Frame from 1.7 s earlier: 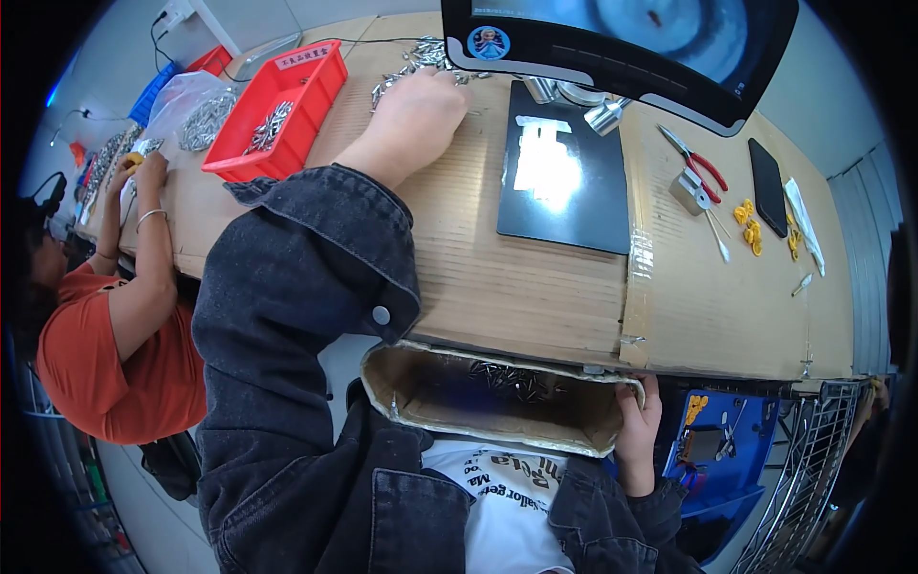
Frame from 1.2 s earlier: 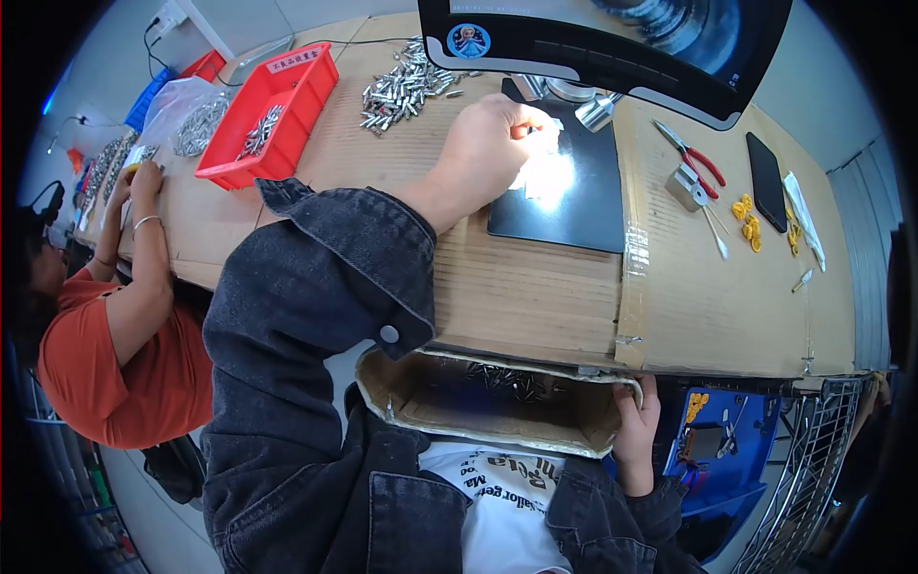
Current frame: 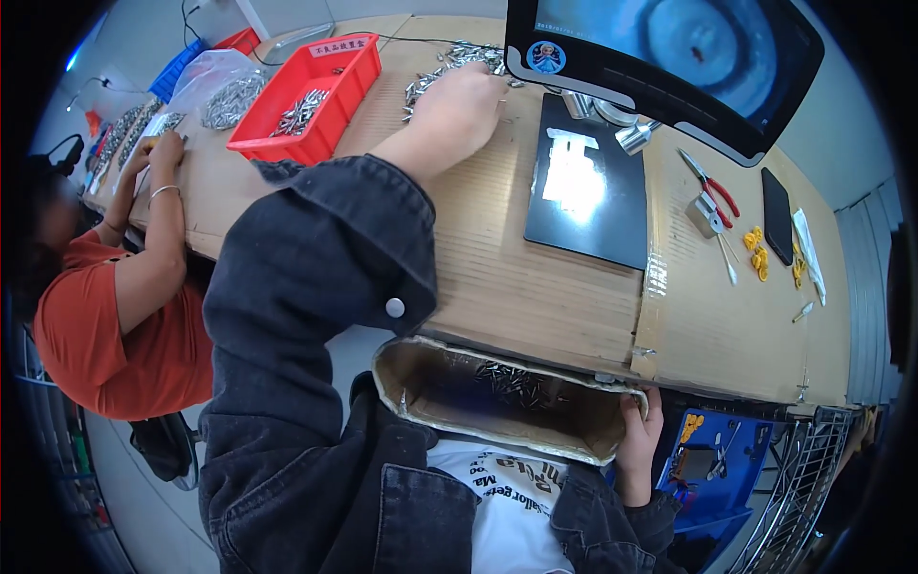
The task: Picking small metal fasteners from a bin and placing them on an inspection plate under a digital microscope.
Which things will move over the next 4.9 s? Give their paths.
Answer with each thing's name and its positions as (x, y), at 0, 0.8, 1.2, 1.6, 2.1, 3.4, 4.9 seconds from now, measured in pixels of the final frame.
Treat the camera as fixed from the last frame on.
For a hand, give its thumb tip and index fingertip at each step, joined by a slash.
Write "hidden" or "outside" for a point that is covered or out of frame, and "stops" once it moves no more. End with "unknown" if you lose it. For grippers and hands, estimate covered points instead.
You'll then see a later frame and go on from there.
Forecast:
left hand: (495, 102)/(492, 102) (567, 160)/(572, 148) (569, 165)/(573, 155) (576, 312)/(572, 308) (476, 92)/(471, 94) (573, 161)/(568, 150) (495, 112)/(492, 110)

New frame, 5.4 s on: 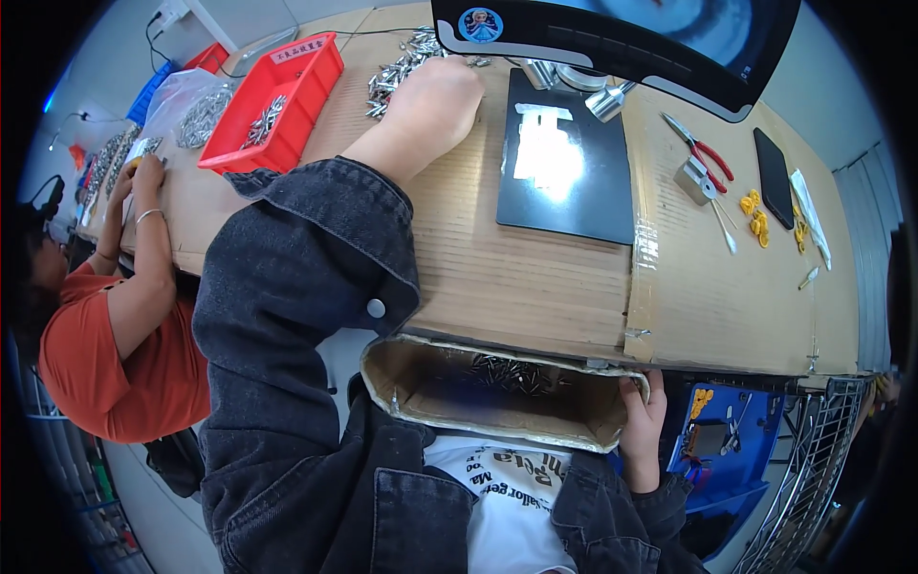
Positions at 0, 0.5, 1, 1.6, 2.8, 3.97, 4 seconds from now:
left hand: (470, 93)/(462, 92) (538, 135)/(544, 129) (536, 139)/(542, 129) (553, 295)/(551, 290) (440, 93)/(439, 92) (543, 122)/(544, 121) (544, 123)/(546, 121)
right hand: (624, 385)/(627, 363) (625, 383)/(627, 363) (623, 381)/(626, 363) (626, 384)/(628, 366) (629, 415)/(641, 397) (564, 438)/(562, 422) (563, 439)/(562, 423)

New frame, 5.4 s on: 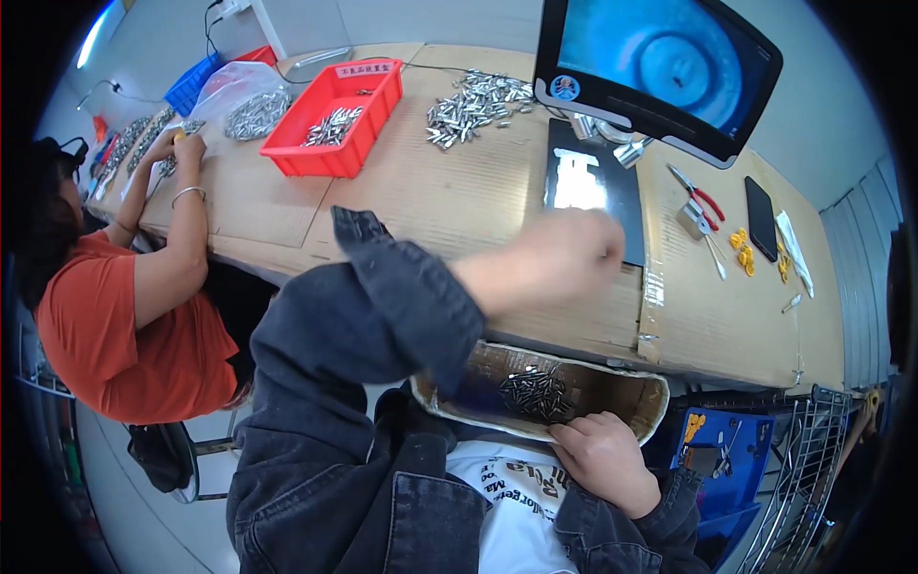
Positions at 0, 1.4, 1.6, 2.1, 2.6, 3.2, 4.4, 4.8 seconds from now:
open cardboard box: (536, 393) (545, 377) (545, 379) (548, 381) (536, 399) stops
left hand: (603, 262)/(600, 260) (500, 140)/(496, 140) (504, 140)/(499, 140) (521, 133)/(517, 138) (575, 166)/(572, 164) (575, 177)/(569, 169) (520, 143)/(519, 138) (561, 168)/(558, 164)
right hand: (559, 444)/(558, 432) (575, 434)/(568, 419) (576, 436)/(570, 419) (576, 445)/(574, 426) (565, 455)/(561, 435) stops

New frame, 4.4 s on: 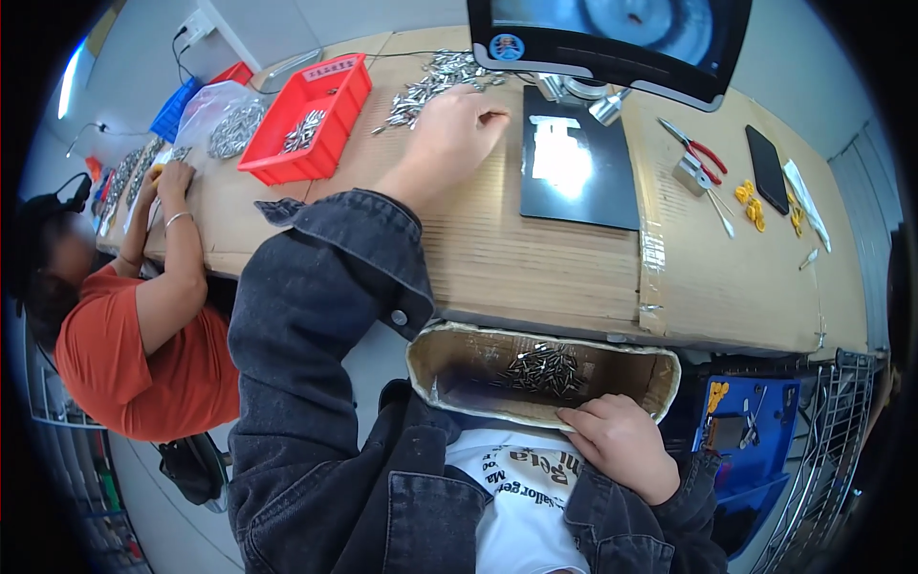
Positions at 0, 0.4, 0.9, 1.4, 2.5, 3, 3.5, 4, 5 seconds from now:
open cardboard box: (542, 375) (542, 378) (541, 378) (608, 383) (539, 366) (546, 371) (541, 371) stops
small metal fastener: hidden hidden hidden hidden hidden hidden hidden (525, 117) (554, 134)
left hand: (495, 117)/(495, 112) (544, 137)/(542, 133) (543, 143)/(541, 139) (582, 326)/(572, 324) (417, 151)/(406, 131) (490, 161)/(450, 126) (485, 123)/(464, 112) (510, 124)/(511, 120) (555, 150)/(556, 147)

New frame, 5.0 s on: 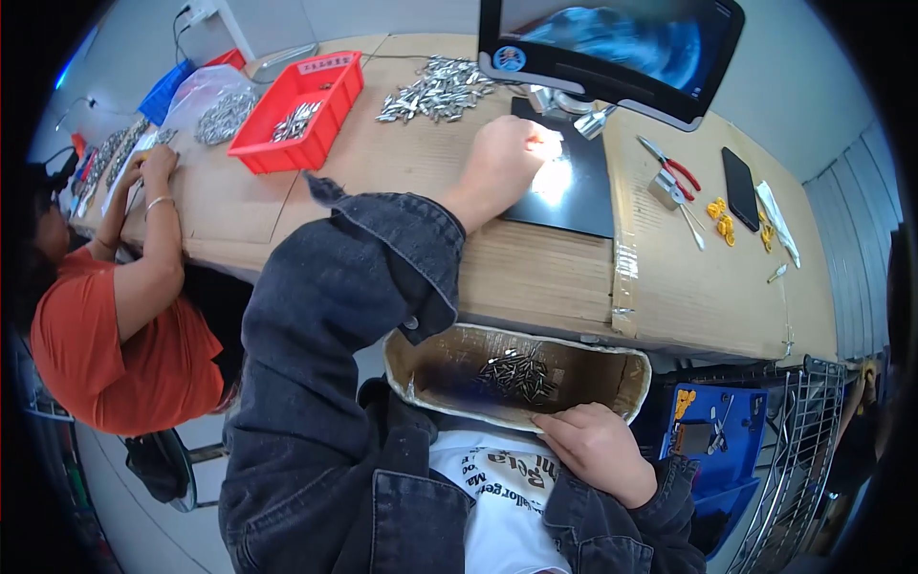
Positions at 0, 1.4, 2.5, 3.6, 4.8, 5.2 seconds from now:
open cardboard box: (516, 376) (514, 378) (539, 389) (514, 376) (523, 386) (514, 372)
left hand: (541, 158)/(541, 156) (524, 136)/(532, 135) (562, 308)/(559, 304) (546, 147)/(546, 141) (551, 316)/(543, 305) (455, 104)/(455, 104)

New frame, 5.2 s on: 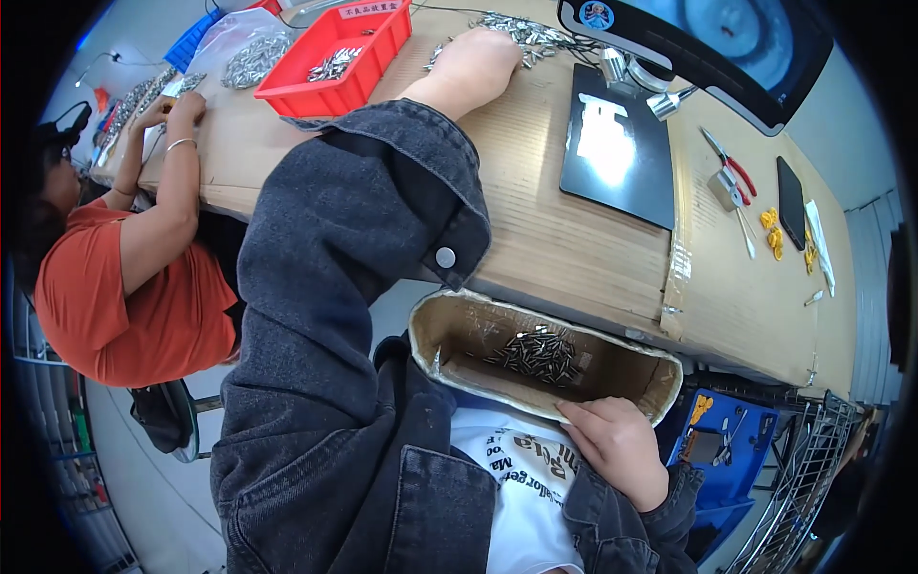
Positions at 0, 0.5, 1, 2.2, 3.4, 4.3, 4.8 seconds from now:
left hand: (508, 64)/(508, 64) (509, 78)/(509, 76) (599, 118)/(601, 115) (490, 83)/(490, 82) (511, 87)/(508, 89) (602, 117)/(607, 113) (598, 120)/(599, 117)
right hand: (573, 425)/(568, 405) (571, 427)/(568, 406) (573, 426)/(570, 405) (573, 426)/(567, 405) (557, 414)/(549, 391) (551, 417)/(547, 398) (548, 420)/(545, 402)

